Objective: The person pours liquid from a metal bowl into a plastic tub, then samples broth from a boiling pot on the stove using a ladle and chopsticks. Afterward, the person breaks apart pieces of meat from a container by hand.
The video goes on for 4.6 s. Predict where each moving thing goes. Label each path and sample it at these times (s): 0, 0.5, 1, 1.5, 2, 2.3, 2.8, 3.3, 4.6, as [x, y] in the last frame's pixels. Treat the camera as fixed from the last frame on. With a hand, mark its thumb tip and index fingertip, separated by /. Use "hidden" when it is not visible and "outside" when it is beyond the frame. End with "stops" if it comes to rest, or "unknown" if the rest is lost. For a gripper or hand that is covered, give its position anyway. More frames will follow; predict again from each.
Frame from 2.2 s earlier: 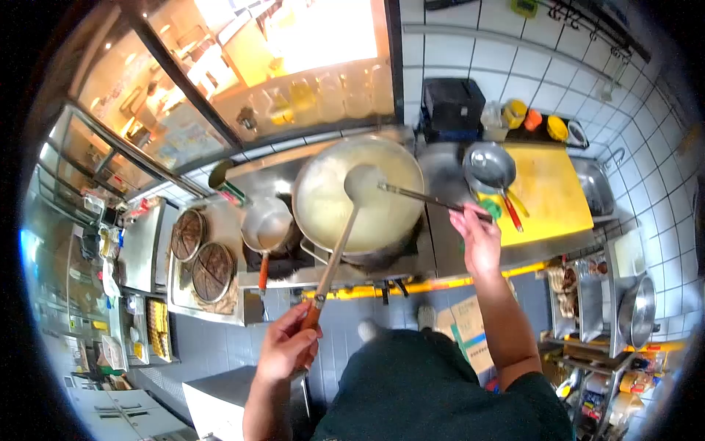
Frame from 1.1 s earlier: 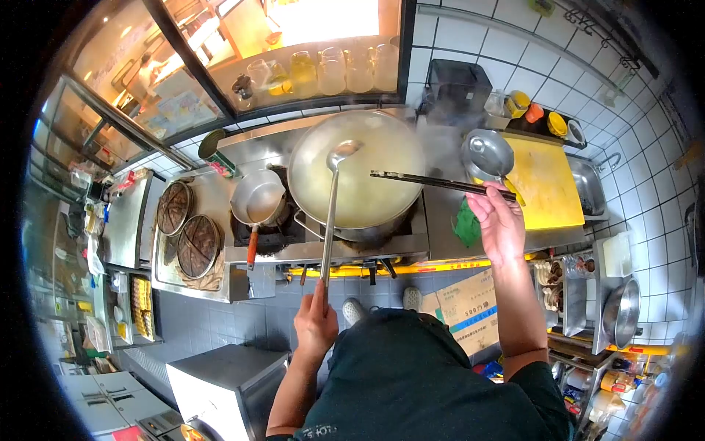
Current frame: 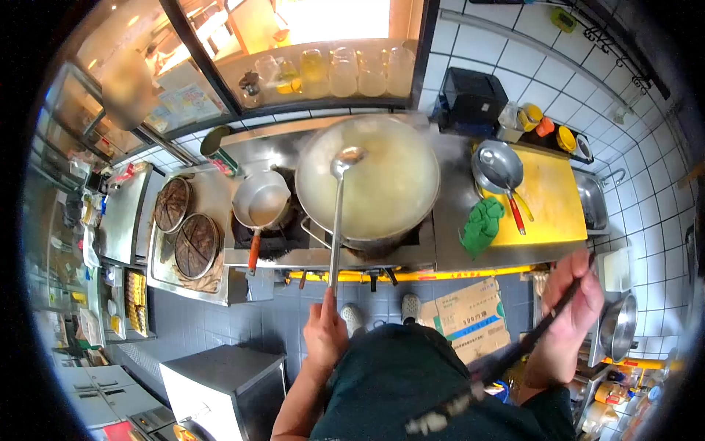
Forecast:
long metal ladle with wooden handle: [337, 224] [338, 221] [338, 226] [338, 217] [323, 213] [324, 221] [348, 232] [362, 221] [349, 219]
pair of long dark chopsticks: [515, 353] [563, 365] [516, 268] [517, 297] [514, 315] [511, 320] [511, 312] [519, 298] [521, 277]
left hand: [334, 315]/[328, 290] [334, 319]/[328, 290] [331, 316]/[326, 287] [314, 292]/[317, 265] [300, 242]/[302, 232] [304, 241]/[307, 237] [302, 263]/[311, 255] [304, 287]/[311, 270] [301, 310]/[300, 285]
right hand: [588, 277]/[580, 270] [594, 303]/[584, 303] [557, 256]/[554, 251] [543, 303]/[540, 302] [536, 324]/[533, 324] [532, 331]/[529, 329] [533, 323]/[529, 321] [540, 313]/[536, 308] [543, 297]/[540, 292]

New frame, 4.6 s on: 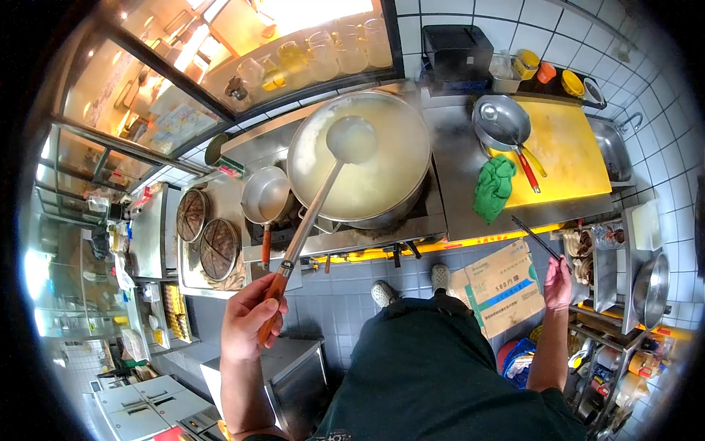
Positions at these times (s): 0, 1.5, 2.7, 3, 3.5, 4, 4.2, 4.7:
long metal ladle with wooden handle: [315, 206] [334, 212] [338, 215] [341, 218] [337, 213] stops
pair of long dark chopsticks: [539, 240] [433, 172] [437, 174] [434, 171] [448, 175] [471, 186] stops
small white food morsel: hidden hidden [387, 157] [377, 153] [391, 154] [421, 164] stops
left hand: [274, 300]/[280, 276] [296, 318]/[295, 290] [302, 322]/[303, 293] [305, 326]/[305, 297] [316, 323]/[311, 296] [339, 312]/[331, 285] [342, 307]/[333, 283] [349, 306]/[334, 278]
right hand: [564, 262]/[561, 256] [454, 186]/[452, 173] [457, 184]/[456, 174] [464, 182]/[461, 174] [483, 189]/[481, 179] [504, 202]/[502, 193] [508, 202]/[505, 194] [502, 200]/[500, 192]

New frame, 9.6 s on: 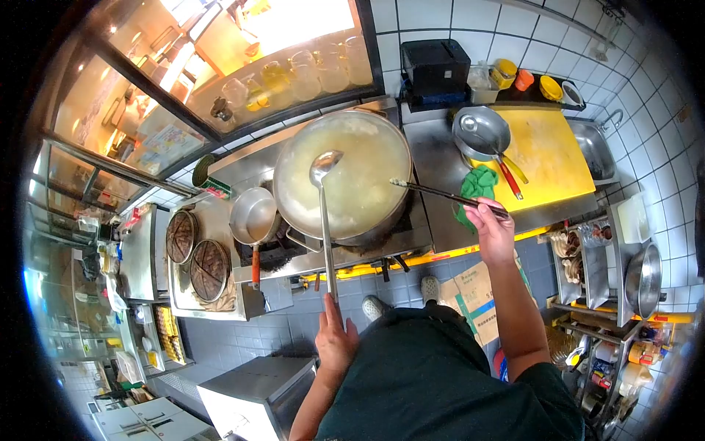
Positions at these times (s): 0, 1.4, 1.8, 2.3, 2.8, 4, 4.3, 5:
long metal ladle with wooden handle: [325, 226] [326, 228] [327, 230] [327, 230] [326, 229] [264, 223] [229, 230] [252, 219]
pair of long dark chopsticks: [451, 197] [447, 224] [462, 274] [461, 307] [541, 385] [525, 207] [534, 236] [539, 240]
small white food morsel: [399, 182] [370, 227] [358, 309] [369, 351] hidden hidden hidden hidden
left hand: [347, 322]/[323, 295] [347, 323]/[323, 296] [348, 323]/[324, 297] [347, 323]/[321, 297] [347, 323]/[321, 297] [271, 326]/[259, 298] [230, 314]/[231, 293] [245, 331]/[245, 299]
right hand: [483, 206]/[480, 198] [505, 222]/[498, 209] [540, 245]/[531, 225] [547, 255]/[535, 241] [587, 319]/[575, 316] [554, 236]/[553, 224] [557, 269]/[555, 257] [564, 297]/[565, 283]

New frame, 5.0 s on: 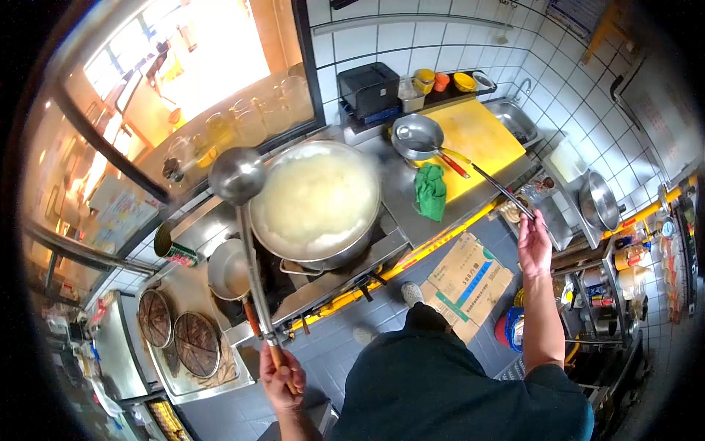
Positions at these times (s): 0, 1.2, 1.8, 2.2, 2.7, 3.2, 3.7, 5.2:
long metal ladle with wooden handle: [250, 256] [444, 146] [441, 149] stops
pair of long dark chopsticks: [502, 190] [493, 104] [455, 102] [453, 100] [453, 100] [453, 100] hidden hidden
small metal saucepan with wooden handle: [231, 270] [231, 270] [231, 270] [231, 270] [231, 270] [234, 268] [245, 296] [552, 205]
left hand: [285, 368]/[270, 338] [465, 162]/[467, 166] [458, 163]/[457, 173] [454, 179]/[449, 190] [359, 301]/[356, 300] [256, 313]/[250, 320] [279, 345]/[266, 334] [547, 226]/[546, 228]
right hand: [540, 221]/[536, 212] [501, 116]/[499, 110] [461, 106]/[453, 94] [488, 129]/[485, 113] [516, 210]/[516, 191] [523, 289]/[525, 272] [521, 317]/[528, 303] [546, 354]/[548, 354]

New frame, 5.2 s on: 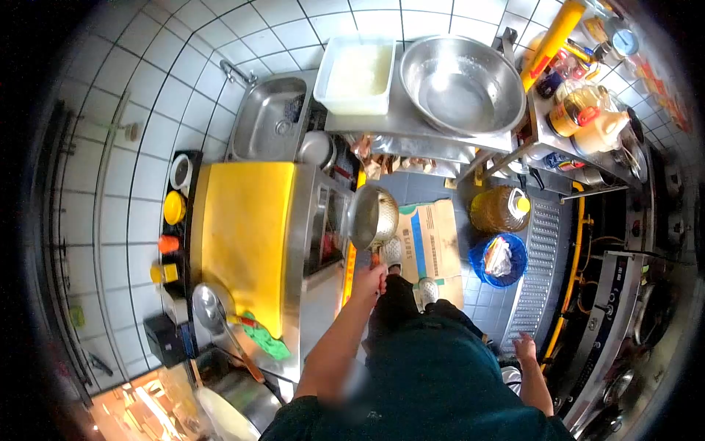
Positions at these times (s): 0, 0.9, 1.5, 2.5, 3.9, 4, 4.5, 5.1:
small metal saucepan with wooden handle: [372, 218] [366, 195] [352, 169] [340, 162] hidden hidden hidden hidden
large stainless steel bowl: [462, 85] [462, 85] [462, 85] [462, 85] [469, 109] [476, 127] [481, 193] [440, 224]
left hand: [385, 264]/[383, 272] [379, 232]/[375, 236] [368, 189]/[367, 191] [359, 179]/[346, 175] [395, 284]/[390, 269] [394, 288]/[388, 273] [397, 295]/[394, 281] [396, 309]/[392, 296]
right hand: [513, 342]/[520, 333] [480, 350]/[480, 350] [486, 319]/[487, 328] [491, 300]/[494, 307] [497, 157]/[495, 152] [504, 181]/[502, 172] [508, 254]/[509, 245] [447, 246]/[447, 247]

